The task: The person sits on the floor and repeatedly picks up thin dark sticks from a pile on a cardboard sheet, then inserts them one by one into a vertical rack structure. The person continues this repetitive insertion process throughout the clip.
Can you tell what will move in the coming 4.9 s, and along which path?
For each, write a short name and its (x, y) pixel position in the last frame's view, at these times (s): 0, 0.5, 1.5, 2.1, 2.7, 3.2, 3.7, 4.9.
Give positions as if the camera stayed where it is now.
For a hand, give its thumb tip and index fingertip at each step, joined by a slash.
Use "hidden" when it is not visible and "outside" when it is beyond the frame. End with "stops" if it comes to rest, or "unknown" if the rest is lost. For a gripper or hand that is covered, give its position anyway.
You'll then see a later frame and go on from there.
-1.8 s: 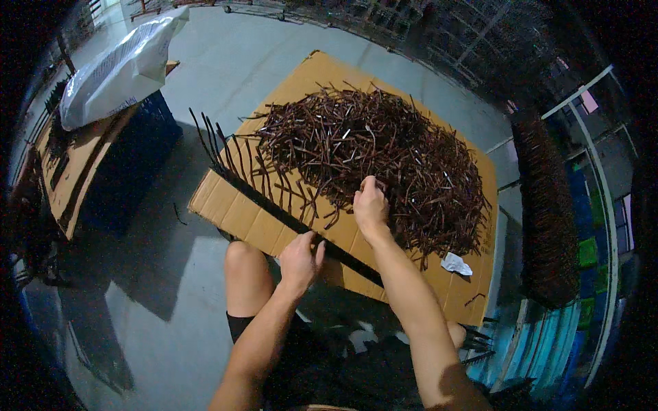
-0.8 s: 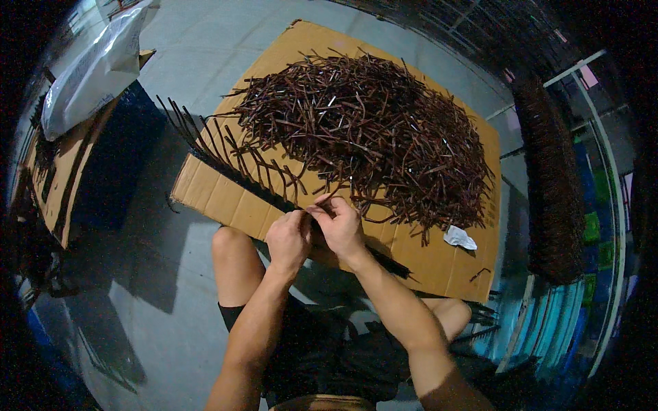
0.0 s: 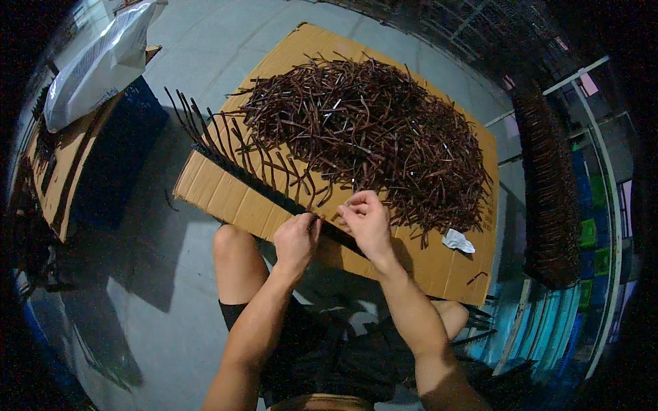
thin brown stick: hidden hidden (334, 201) (324, 209) (319, 210) hidden hidden hidden
left hand: (320, 220)/(314, 218) (321, 220)/(313, 224) (316, 216)/(310, 215) (314, 218)/(309, 215) (315, 217)/(309, 217) (303, 211)/(299, 213) (310, 214)/(303, 213) (322, 223)/(316, 223)
right hand: (344, 205)/(347, 202) (331, 211)/(334, 207) (330, 197)/(330, 190) (327, 211)/(325, 203) (325, 216)/(321, 210) (348, 185)/(342, 184) (336, 187)/(339, 184) (375, 166)/(375, 157)

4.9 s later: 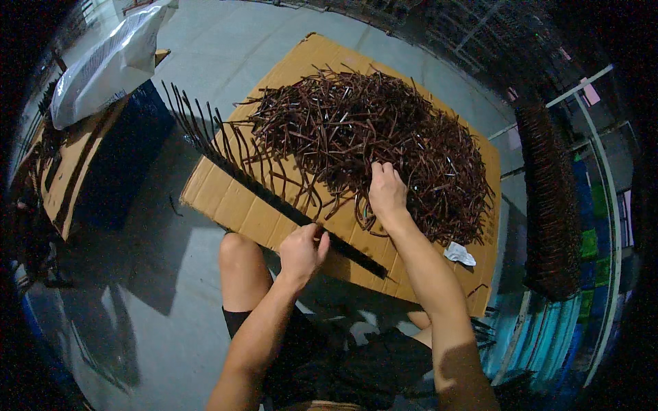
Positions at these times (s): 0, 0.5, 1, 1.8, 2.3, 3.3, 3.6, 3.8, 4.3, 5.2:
black comb-like rack strip: (276, 201) (274, 203) (273, 200) (272, 198) (268, 196) stops
thin brown stick: hidden hidden hidden (357, 191) (339, 220) hidden hidden hidden hidden hidden
thin brown stick: hidden hidden hidden hidden hidden (349, 217) (343, 219) (341, 219) (326, 213) hidden
right hand: (377, 178)/(377, 169) (342, 215)/(342, 217) (334, 218)/(339, 216) (353, 190)/(359, 187) (332, 225)/(331, 221) (344, 218)/(344, 217) (336, 223)/(338, 219) (334, 224)/(336, 219) (331, 221)/(333, 218) (356, 224)/(357, 227)

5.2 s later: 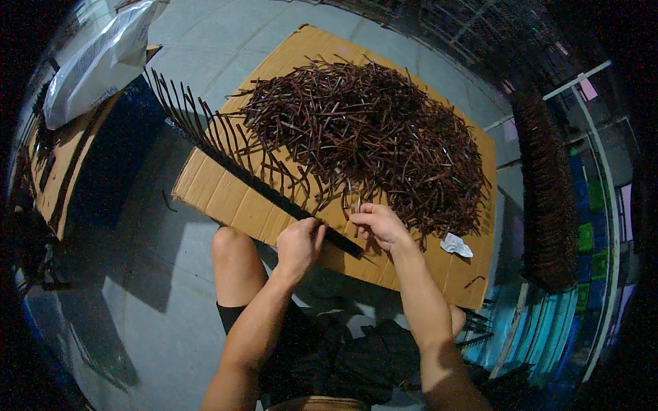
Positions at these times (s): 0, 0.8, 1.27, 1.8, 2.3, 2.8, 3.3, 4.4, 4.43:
black comb-like rack strip: (257, 186) (257, 186) (257, 184) (258, 185) (249, 183) (247, 182) stops
thin brown stick: (358, 211) (339, 212) hidden hidden hidden hidden hidden hidden hidden
thin brown stick: hidden hidden hidden hidden hidden hidden (350, 225) (331, 210) (328, 211)
right hand: (351, 216)/(351, 219) (329, 221)/(333, 215) (343, 221)/(347, 214) (348, 219)/(353, 218) (340, 227)/(341, 217) (382, 222)/(387, 214) (367, 216)/(360, 204) (325, 228)/(327, 222) (328, 229)/(329, 223)

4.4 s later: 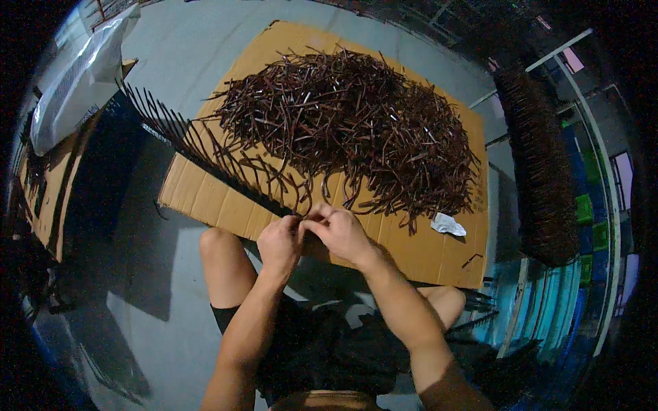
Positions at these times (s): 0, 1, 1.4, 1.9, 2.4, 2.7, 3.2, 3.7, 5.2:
black comb-like rack strip: (226, 178) (227, 180) (231, 180) (229, 180) (226, 181) (229, 180) (227, 181) (277, 202) (542, 293)
thin brown stick: hidden (353, 213) (347, 216) (320, 207) hidden hidden hidden hidden hidden
thin brown stick: hidden hidden hidden hidden (351, 204) (343, 216) (339, 225) hidden hidden
left hand: (303, 223)/(295, 224) (317, 228)/(310, 233) (314, 236)/(310, 230) (309, 229)/(303, 230) (320, 232)/(311, 231) (318, 236)/(314, 230) (315, 237)/(310, 230) (219, 208)/(223, 215) (402, 323)/(396, 322)
right hand: (311, 220)/(312, 214) (336, 219)/(336, 215) (328, 224)/(329, 220) (332, 223)/(330, 219) (354, 208)/(353, 202) (335, 219)/(335, 212) (320, 227)/(324, 222) (387, 246)/(393, 240) (527, 291)/(527, 289)

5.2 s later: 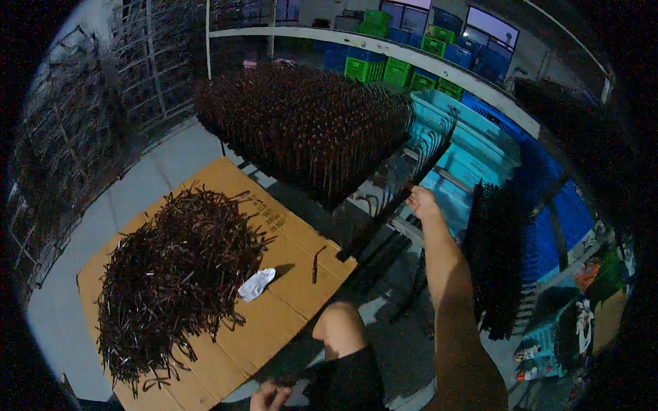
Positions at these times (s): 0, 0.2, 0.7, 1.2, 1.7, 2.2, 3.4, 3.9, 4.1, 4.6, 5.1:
black comb-like rack strip: (403, 195) (390, 188) (383, 173) (385, 166) (385, 166) (385, 166) hidden hidden hidden hidden hidden
black comb-like rack strip: hidden hidden hidden hidden (463, 267) (449, 241) (236, 366) (218, 371) stops
left hand: (288, 396)/(292, 395) (292, 390)/(298, 390) (299, 373)/(305, 372) (275, 376)/(278, 372) (292, 375)/(297, 371) (368, 351)/(358, 329) outside (169, 404)/(176, 407) outside outside (157, 386)/(163, 390)
right hand: (411, 188)/(409, 188) (406, 181)/(405, 182) (394, 173)/(390, 175) (460, 218)/(466, 215) (466, 222)/(473, 216) (451, 196)/(458, 185) (267, 304)/(286, 291) (223, 350)/(242, 345) (212, 339)/(210, 332) (198, 344)/(193, 343) (181, 352)/(175, 347)

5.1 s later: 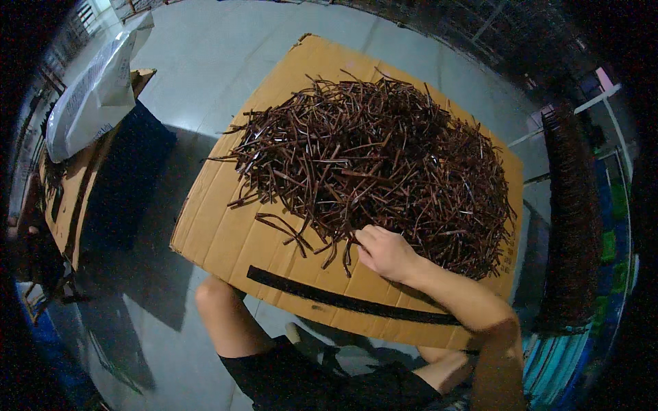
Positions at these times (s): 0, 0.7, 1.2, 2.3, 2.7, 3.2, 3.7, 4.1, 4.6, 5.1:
black comb-like rack strip: (360, 306) (360, 306) (360, 306) (349, 302) (353, 302) (367, 297) (359, 293) (368, 297) (359, 294) (363, 298)
bunch of thin brown sticks: (355, 234) (376, 255) (380, 260) (284, 258) (284, 257) (285, 245) (308, 240) (309, 252) (328, 247) (323, 262)
left hand: (262, 217)/(259, 223) (182, 269)/(185, 275) (222, 254)/(226, 262) (255, 285)/(250, 276) (258, 284)/(251, 273) (270, 260)/(262, 258) (284, 261)/(276, 255) (283, 261)/(279, 264) (291, 271)/(284, 265) (292, 269)/(286, 272)
right hand: (360, 252)/(360, 241) (362, 259)/(366, 254) (365, 266)/(370, 262) (258, 262)/(266, 260) (259, 263)/(263, 262) (269, 250)/(273, 244) (301, 240)/(307, 234) (283, 246)/(290, 244) (305, 253)/(308, 248) (299, 259)/(301, 257)

